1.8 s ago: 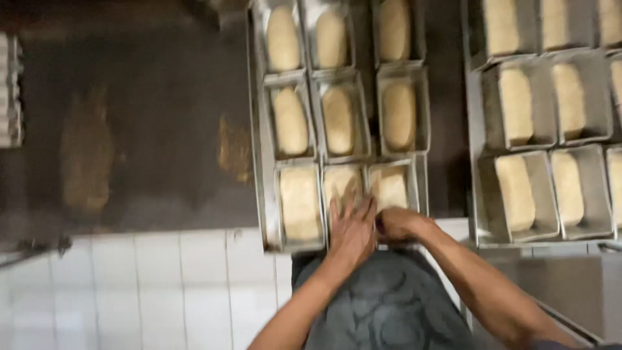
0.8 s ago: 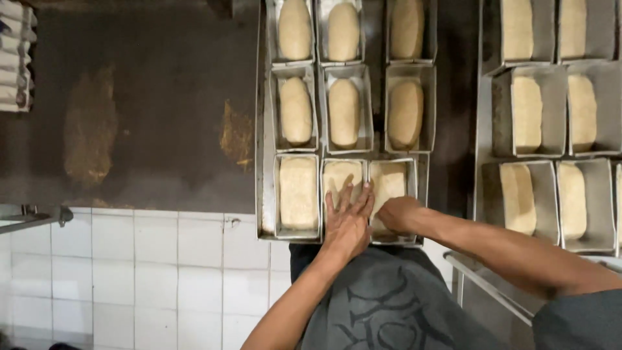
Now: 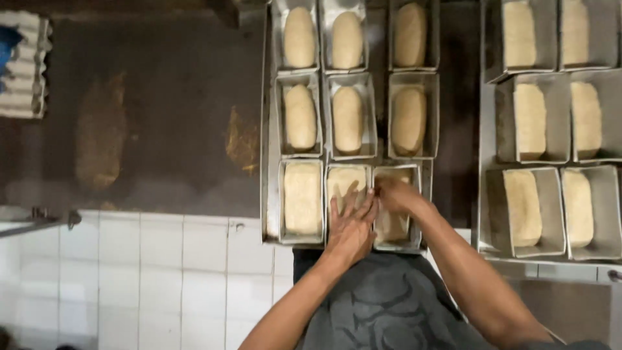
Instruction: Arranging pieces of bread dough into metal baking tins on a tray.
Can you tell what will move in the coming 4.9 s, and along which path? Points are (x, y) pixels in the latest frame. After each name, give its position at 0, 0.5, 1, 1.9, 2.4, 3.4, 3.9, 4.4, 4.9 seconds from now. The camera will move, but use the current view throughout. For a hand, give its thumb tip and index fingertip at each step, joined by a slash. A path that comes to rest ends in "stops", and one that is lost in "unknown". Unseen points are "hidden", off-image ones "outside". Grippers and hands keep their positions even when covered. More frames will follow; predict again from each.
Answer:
metal loaf tin with dough: (302, 200) (302, 200) (292, 212) (282, 206) (298, 199) (297, 199) (297, 199) (292, 196) (289, 204)
metal loaf tin with dough: (348, 195) (348, 195) (339, 206) (331, 223) (342, 209) (343, 199) (339, 208) (333, 202) (333, 202)
left hand: (371, 236)/(375, 199) (366, 230)/(373, 199) (312, 209)/(310, 208) (310, 216)/(302, 217) (328, 211)/(315, 203) (367, 228)/(370, 210) (330, 217)/(330, 201) (309, 212)/(309, 199) (261, 201)/(261, 191)
right hand: (378, 195)/(378, 192) (381, 187)/(382, 189) (375, 220)/(370, 214) (409, 207)/(422, 208) (387, 197)/(385, 196) (373, 198)/(378, 195) (370, 193)/(370, 192) (328, 242)/(340, 239) (298, 190)/(300, 185)

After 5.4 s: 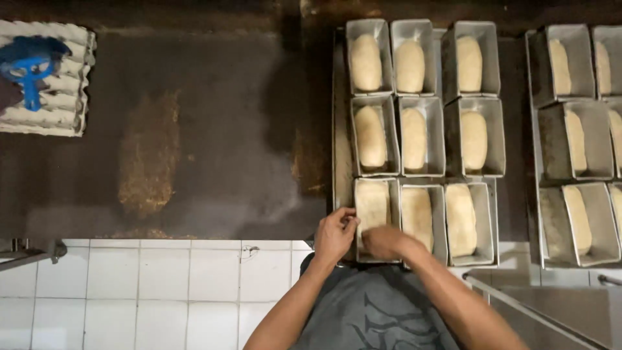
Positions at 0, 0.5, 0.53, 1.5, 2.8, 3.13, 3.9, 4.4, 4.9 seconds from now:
metal loaf tin with dough: (376, 217) (377, 218) (379, 218) (379, 139) stops
metal loaf tin with dough: (374, 135) (374, 135) (374, 135) (383, 133) (398, 331) (396, 287) (388, 233) (384, 226) (382, 219)
metal loaf tin with dough: (421, 136) (421, 136) (421, 136) (420, 138) (441, 317) (434, 274) (428, 219) stops
metal loaf tin with dough: (480, 137) (480, 137) (480, 137) (461, 138) (495, 319) (485, 277) (473, 222) stops
left hand: (358, 218)/(353, 211) (356, 217)/(354, 209) (356, 218)/(353, 209) (375, 139)/(363, 138) (377, 341)/(367, 339) (379, 301)/(370, 299) (367, 230)/(360, 228) (364, 224)/(359, 223) (375, 197)/(380, 183)
right hand: (368, 245)/(370, 245) (365, 201)/(364, 199) (365, 203)/(366, 201) (431, 136)/(435, 131) (464, 313)/(469, 306) (456, 271)/(462, 266) (400, 218)/(396, 216) (371, 253)/(374, 251) (377, 240)/(379, 240)

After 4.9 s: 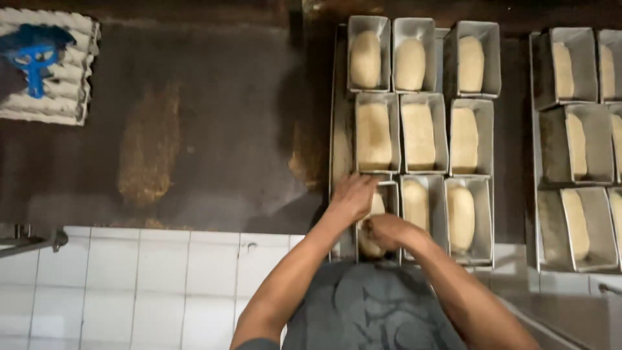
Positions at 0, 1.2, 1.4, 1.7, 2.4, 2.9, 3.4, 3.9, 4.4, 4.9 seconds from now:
left hand: (369, 197)/(376, 183) (351, 224)/(351, 215) (351, 220)/(349, 212) (355, 222)/(351, 215) (351, 224)/(348, 216) (355, 221)/(352, 214) stops
right hand: (372, 241)/(374, 241) (362, 231)/(369, 232) (369, 250)/(372, 250) (362, 254)/(359, 249) (361, 207)/(363, 206) (374, 254)/(378, 254) (366, 242)/(365, 237) (360, 205)/(359, 203) (369, 227)/(370, 227) (373, 254)/(377, 254)

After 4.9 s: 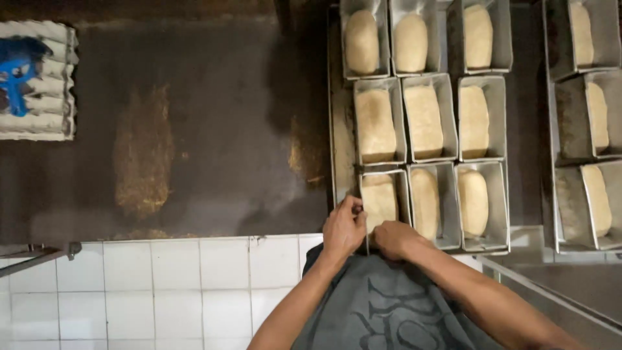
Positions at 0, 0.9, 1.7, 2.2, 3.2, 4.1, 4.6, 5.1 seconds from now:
left hand: (364, 211)/(358, 205) (362, 214)/(357, 205) (416, 236)/(417, 201) (417, 244)/(416, 209) (420, 233)/(421, 200) (422, 240)/(423, 205) (416, 243)/(421, 208) (419, 234)/(421, 202)
right hand: (382, 241)/(386, 241) (371, 194)/(375, 194) (409, 205)/(415, 204) (409, 219)/(410, 218) (411, 189)/(408, 185) (409, 187)/(408, 186) (426, 225)/(430, 221) (421, 244)/(418, 240)

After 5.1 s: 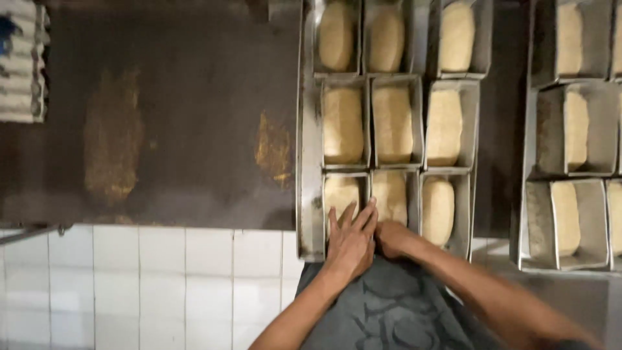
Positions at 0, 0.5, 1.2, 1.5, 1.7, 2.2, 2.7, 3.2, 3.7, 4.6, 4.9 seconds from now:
left hand: (370, 238)/(375, 206) (371, 239)/(375, 204) (368, 243)/(372, 208) (370, 239)/(373, 203) (368, 242)/(374, 208) (376, 242)/(376, 207) (424, 250)/(431, 210) (422, 248)/(433, 211) (426, 248)/(433, 213) (426, 246)/(431, 205) (425, 252)/(430, 214)
right hand: (384, 246)/(382, 241) (376, 197)/(377, 195) (385, 213)/(386, 213) (395, 219)/(396, 215) (392, 241)/(394, 237) (391, 231)/(390, 228) (428, 199)/(427, 194) (422, 240)/(422, 234) (426, 204)/(427, 204) (426, 253)/(430, 245) (420, 213)/(417, 206)

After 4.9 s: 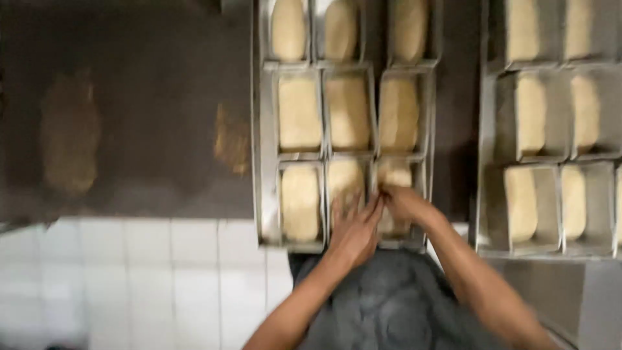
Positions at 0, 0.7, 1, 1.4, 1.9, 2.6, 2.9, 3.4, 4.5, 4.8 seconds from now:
left hand: (375, 236)/(379, 199) (376, 228)/(380, 189) (377, 223)/(382, 188) (374, 230)/(377, 192) (378, 235)/(384, 201) (377, 230)/(382, 191) (376, 231)/(380, 192) (378, 233)/(382, 194) (323, 203)/(326, 194) (325, 208)/(321, 207)
right hand: (381, 198)/(380, 191) (395, 198)/(397, 198) (388, 215)/(393, 217) (385, 226)/(384, 221) (384, 185)/(385, 181) (396, 221)/(400, 218) (400, 181)/(400, 181) (392, 225)/(396, 219) (391, 182)/(389, 176) (388, 205)/(376, 198)

